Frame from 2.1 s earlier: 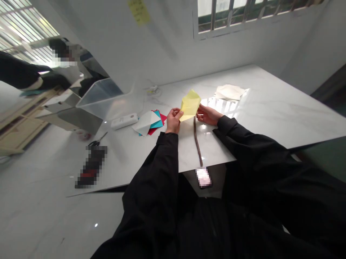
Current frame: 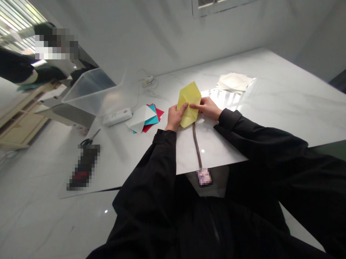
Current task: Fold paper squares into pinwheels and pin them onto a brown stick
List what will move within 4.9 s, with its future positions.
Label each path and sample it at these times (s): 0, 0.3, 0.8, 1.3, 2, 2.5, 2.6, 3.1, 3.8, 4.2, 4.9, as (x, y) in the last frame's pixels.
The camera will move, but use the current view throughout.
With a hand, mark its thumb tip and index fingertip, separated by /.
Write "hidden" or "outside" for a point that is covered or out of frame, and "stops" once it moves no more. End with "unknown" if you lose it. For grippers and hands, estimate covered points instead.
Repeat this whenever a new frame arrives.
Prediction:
yellow paper square: (189, 104) (189, 104) (189, 104) (189, 104) (189, 105) (191, 103) (193, 100) (197, 96) (191, 103) stops
left hand: (188, 102)/(188, 106) (186, 100)/(187, 104) (188, 104)/(188, 105) (186, 102)/(187, 105) (188, 103)/(187, 106) (182, 100)/(183, 104) (182, 100)/(182, 101) (192, 108)/(189, 106) (192, 108)/(185, 98) (191, 108)/(187, 104) (184, 101)/(184, 105)
right hand: (188, 105)/(192, 108) (188, 105)/(192, 107) (189, 104)/(190, 105) (189, 104)/(192, 107) (188, 106)/(192, 107) (190, 103)/(191, 102) (192, 100)/(193, 100) (193, 98)/(194, 99) (189, 108)/(190, 106) (188, 111)/(190, 109) (191, 110)/(190, 109)

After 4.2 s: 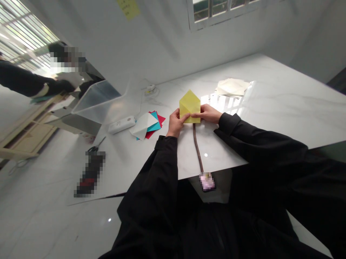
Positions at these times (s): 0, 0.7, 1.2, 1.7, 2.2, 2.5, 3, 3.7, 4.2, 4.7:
yellow paper square: (190, 109) (191, 110) (191, 113) (191, 114) (192, 116) (191, 117) (191, 117) (190, 116) stops
left hand: (191, 114)/(188, 110) (185, 108)/(185, 111) (184, 110)/(180, 103) (185, 111)/(183, 105) (185, 109)/(184, 113) (190, 114)/(185, 103) (190, 115)/(186, 106) (190, 116)/(185, 105) (192, 117)/(187, 106) (191, 116)/(184, 105)

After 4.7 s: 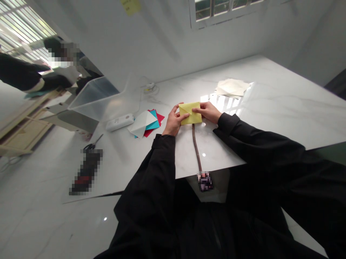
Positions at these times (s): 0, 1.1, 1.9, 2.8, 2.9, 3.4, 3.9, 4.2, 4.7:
yellow paper square: (190, 113) (191, 113) (190, 112) (184, 110) (183, 111) (182, 114) (185, 118) (183, 117) (182, 113)
left hand: (190, 115)/(184, 104) (190, 114)/(186, 107) (190, 113)/(188, 109) (182, 108)/(184, 110) (181, 109)/(183, 110) (179, 110)/(183, 112) (181, 113)/(185, 115) (180, 113)/(184, 115) (181, 111)/(182, 114)
right hand: (190, 110)/(190, 110) (190, 112)/(190, 112) (189, 112)/(191, 113) (213, 93)/(215, 92) (218, 95)/(218, 91) (216, 99)/(219, 99) (214, 105)/(216, 105) (211, 105)/(214, 106) (208, 99)/(210, 102)

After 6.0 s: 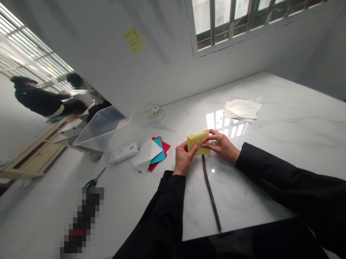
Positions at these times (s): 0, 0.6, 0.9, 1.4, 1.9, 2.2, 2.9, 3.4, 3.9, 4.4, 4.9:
right hand: (202, 145)/(202, 145) (201, 144)/(203, 144) (201, 142)/(204, 142) (201, 143)/(203, 137) (203, 143)/(203, 126) (202, 144)/(201, 135) (202, 144)/(205, 139) stops

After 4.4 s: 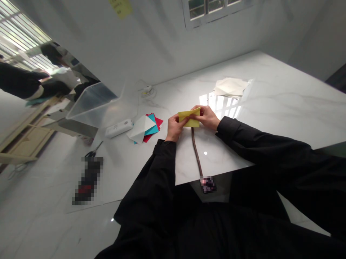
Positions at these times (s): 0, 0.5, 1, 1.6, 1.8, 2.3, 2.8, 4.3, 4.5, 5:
yellow paper square: (189, 118) (189, 118) (189, 117) (193, 112) (205, 94) (204, 96) (202, 99) (198, 110) (199, 106) (199, 105)
brown stick: (195, 149) (195, 149) (195, 149) (195, 149) (195, 149) (195, 149) (185, 137) (179, 136) (179, 137) (182, 138)
left hand: (191, 117)/(188, 114) (191, 116)/(188, 115) (191, 116)/(188, 113) (184, 112)/(184, 112) (178, 109)/(179, 112) (198, 114)/(193, 111) (193, 111)/(191, 106) (196, 111)/(197, 108) (196, 110)/(196, 108) (196, 112)/(193, 108)
right hand: (188, 117)/(191, 115) (188, 117)/(191, 115) (188, 116)/(192, 115) (192, 110)/(193, 107) (204, 96)/(205, 96) (203, 97)/(202, 98) (203, 101)/(200, 102) (198, 108)/(201, 106) (198, 108)/(199, 104) (198, 107)/(198, 102)

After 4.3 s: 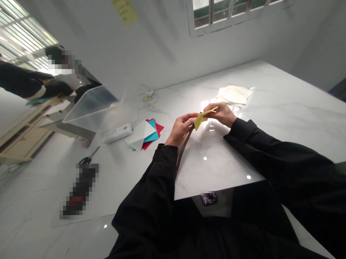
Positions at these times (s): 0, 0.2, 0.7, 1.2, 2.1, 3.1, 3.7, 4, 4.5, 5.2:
yellow paper square: (202, 117) (202, 114) (202, 112) (206, 108) (207, 105) (201, 103) stops
brown stick: (182, 150) (182, 150) (184, 150) (186, 146) (187, 146) (184, 141) stops
left hand: (199, 119)/(200, 115) (200, 118)/(199, 116) (199, 120)/(196, 115) (199, 121)/(196, 115) (201, 120)/(200, 118) (195, 118)/(193, 116) stops
right hand: (202, 115)/(204, 113) (202, 116)/(202, 111) (202, 114)/(201, 109) (205, 110)/(210, 104) (207, 105)/(210, 102) (216, 109)/(211, 111) (217, 109)/(213, 111) (218, 108)/(213, 110) (219, 111)/(215, 115) (217, 112)/(213, 115)

